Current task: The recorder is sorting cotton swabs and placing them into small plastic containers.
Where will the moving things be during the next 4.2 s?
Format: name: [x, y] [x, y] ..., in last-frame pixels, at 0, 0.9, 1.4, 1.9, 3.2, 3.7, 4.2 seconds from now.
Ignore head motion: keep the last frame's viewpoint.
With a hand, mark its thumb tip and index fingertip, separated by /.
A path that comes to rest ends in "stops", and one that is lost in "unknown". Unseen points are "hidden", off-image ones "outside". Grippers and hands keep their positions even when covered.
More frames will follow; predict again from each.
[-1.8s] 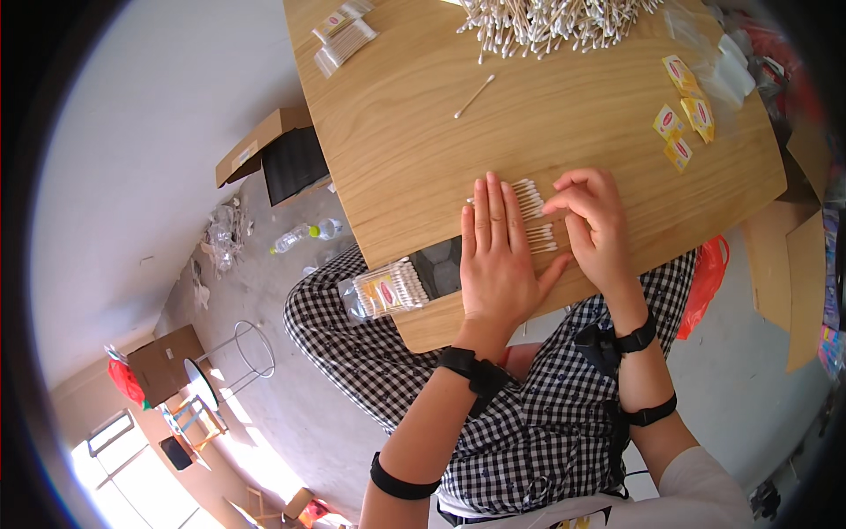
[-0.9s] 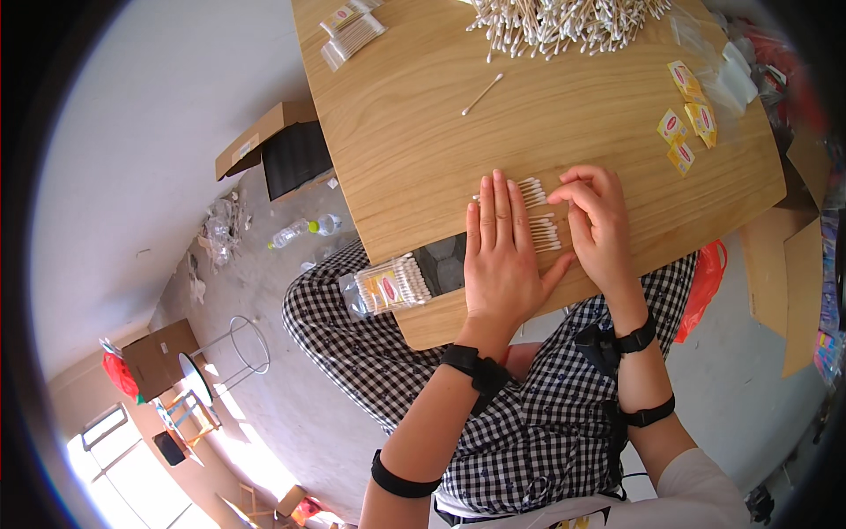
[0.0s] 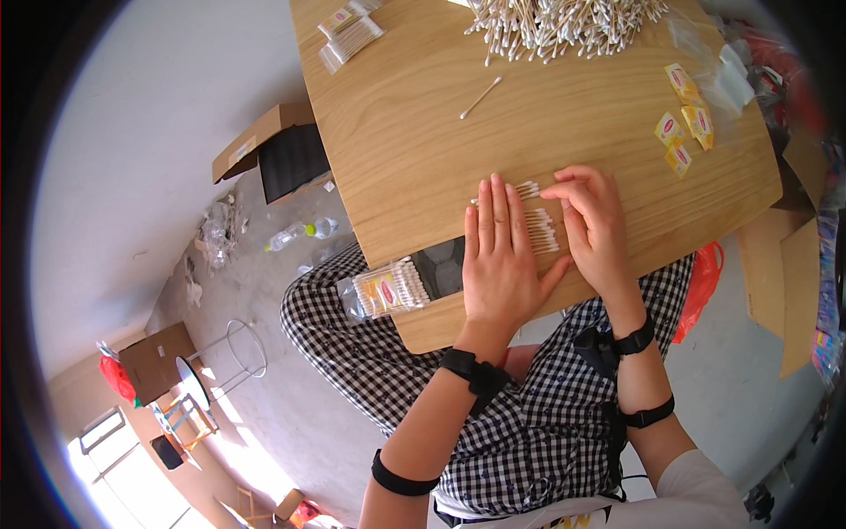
row of cotton swabs: [529, 233] [527, 235] [526, 235] hidden [521, 250] [522, 262] [518, 265]
small bunch of cotton swabs: [520, 190] [501, 194] [551, 171] stops
right hand: [569, 207]/[552, 196] [536, 189]/[538, 184] [555, 220]/[560, 218] [572, 226]/[579, 225] [626, 236]/[605, 191] [571, 245]/[545, 204] [571, 237]/[567, 189]

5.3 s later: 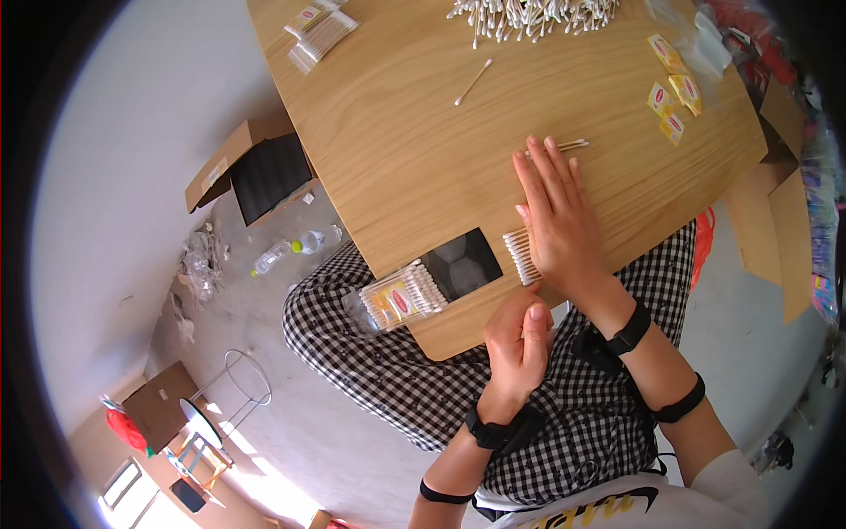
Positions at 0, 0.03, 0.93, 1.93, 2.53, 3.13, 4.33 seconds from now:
clear bag of cotton swabs with yellow label: [400, 298] [400, 298] [423, 281] [426, 284] [424, 285] [410, 295] [549, 258]
row of cotton swabs: [526, 253] [524, 253] [463, 259] [432, 280] [439, 278] hidden hidden
left hand: [522, 304]/[544, 322] [525, 301]/[545, 320] [369, 247]/[386, 267] [373, 247]/[394, 266] [429, 305]/[395, 265] [434, 303]/[410, 262] [537, 260]/[539, 247]
right hand: [518, 207]/[520, 153] [519, 207]/[520, 153] [476, 207]/[438, 163] [420, 235]/[408, 194] [473, 253]/[443, 204] [424, 267]/[389, 232] [560, 247]/[526, 233]

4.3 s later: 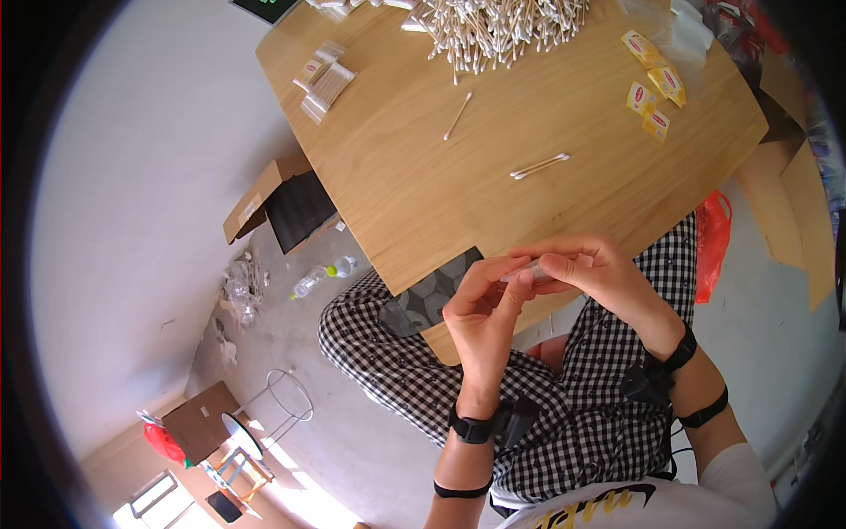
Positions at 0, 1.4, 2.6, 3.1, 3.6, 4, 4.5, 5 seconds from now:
clear bag of cotton swabs with yellow label: [535, 270] [530, 289] [512, 282] [521, 269] [534, 278] [536, 288] [535, 280] [530, 275]
left hand: [523, 272]/[525, 261] [514, 293]/[512, 281] [500, 283]/[498, 276] [507, 278]/[507, 265] [517, 288]/[516, 282] [523, 289]/[520, 283] [521, 288]/[517, 276] [512, 288]/[511, 272]
right hand: [541, 259]/[513, 249] [553, 234]/[515, 268] [518, 273]/[513, 270] [536, 259]/[526, 257] [552, 268]/[541, 263] [555, 282]/[546, 276] [538, 279]/[529, 269] [549, 267]/[531, 258]

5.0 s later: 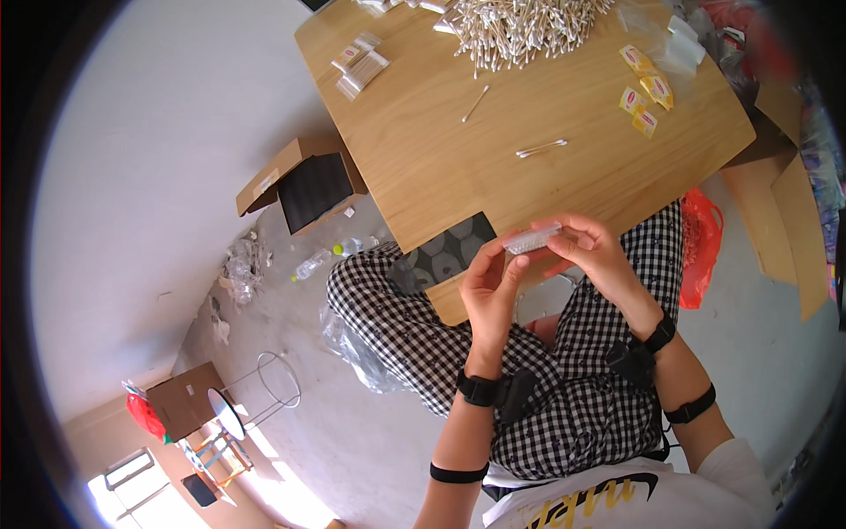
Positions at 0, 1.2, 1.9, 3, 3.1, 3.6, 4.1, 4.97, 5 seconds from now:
clear bag of cotton swabs with yellow label: [531, 241] [531, 243] [533, 244] [543, 261] [550, 283] [557, 331] [577, 370] [594, 379] [587, 381]
left hand: [514, 252]/[514, 239] [522, 248]/[516, 236] [517, 252]/[515, 235] [524, 257]/[527, 247] [536, 274]/[533, 254] [562, 354]/[538, 299] [577, 402]/[565, 356] [574, 408]/[574, 364] [575, 405]/[574, 360]
right hand: [549, 232]/[533, 226] [535, 240]/[529, 233] [545, 241]/[534, 235] [556, 255]/[549, 250] [563, 262]/[560, 257] [567, 290]/[570, 288] [560, 316]/[548, 327] [577, 368]/[545, 357] [585, 372]/[547, 365]

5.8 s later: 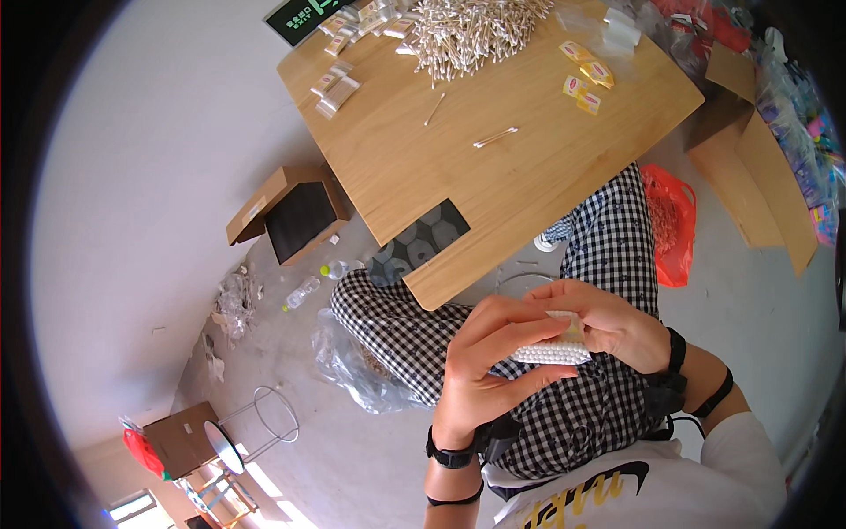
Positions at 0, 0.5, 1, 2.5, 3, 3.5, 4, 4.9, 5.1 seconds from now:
clear bag of cotton swabs with yellow label: [554, 343] [527, 314] [537, 311] [563, 337] [569, 344] [557, 358] [560, 360] [572, 364] [570, 368]
left hand: [571, 377]/[562, 323] [519, 333]/[506, 308] [533, 333]/[511, 308] [514, 357]/[517, 331] [531, 372]/[525, 351] [512, 378]/[514, 362] [520, 378]/[514, 367] [538, 389]/[524, 374] [532, 389]/[524, 360]
right hand: [531, 294]/[519, 314] [555, 272]/[543, 285] [568, 300]/[575, 265] [593, 312]/[602, 294] [587, 363]/[609, 338] [576, 367]/[599, 342] [575, 375]/[594, 348] [597, 400]/[619, 359] [594, 405]/[618, 366]

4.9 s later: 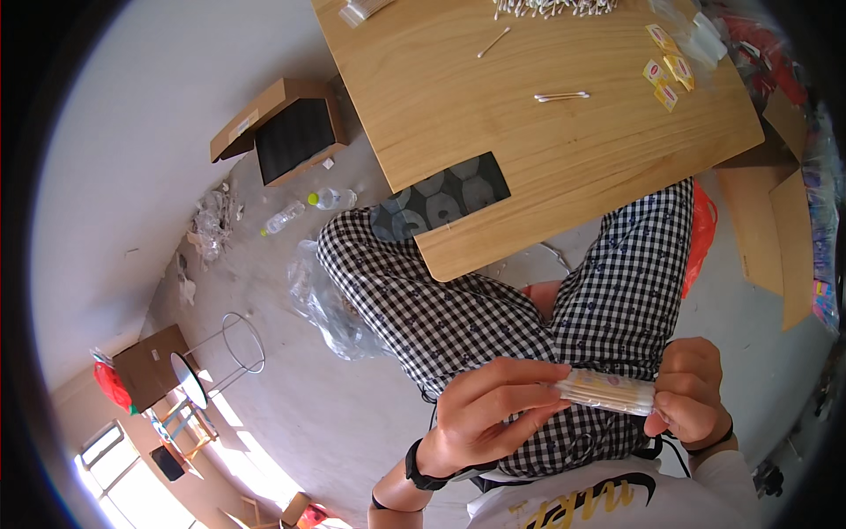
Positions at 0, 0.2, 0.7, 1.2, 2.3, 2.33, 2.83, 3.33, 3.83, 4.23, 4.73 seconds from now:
clear bag of cotton swabs with yellow label: [607, 391] [603, 395] [609, 367] [601, 360] [564, 274] [559, 261] [554, 190] [550, 201] [544, 197] [556, 206] [547, 208]
left hand: [560, 405]/[553, 392] [553, 405]/[554, 373] [572, 400]/[563, 358] [564, 393]/[563, 352] [552, 303]/[546, 268] [550, 291]/[547, 255] [540, 216]/[546, 207] [540, 207]/[511, 167] [520, 208]/[506, 173] [531, 203]/[537, 192] [523, 217]/[528, 206]
right hand: [622, 437]/[657, 401] [617, 439]/[654, 408] [653, 350]/[664, 332] [646, 325]/[649, 321] [592, 280]/[589, 266] [589, 268]/[586, 256] [572, 205]/[570, 205] [555, 202]/[553, 188] [566, 193]/[552, 181] [573, 198]/[562, 188] [568, 211]/[558, 202]

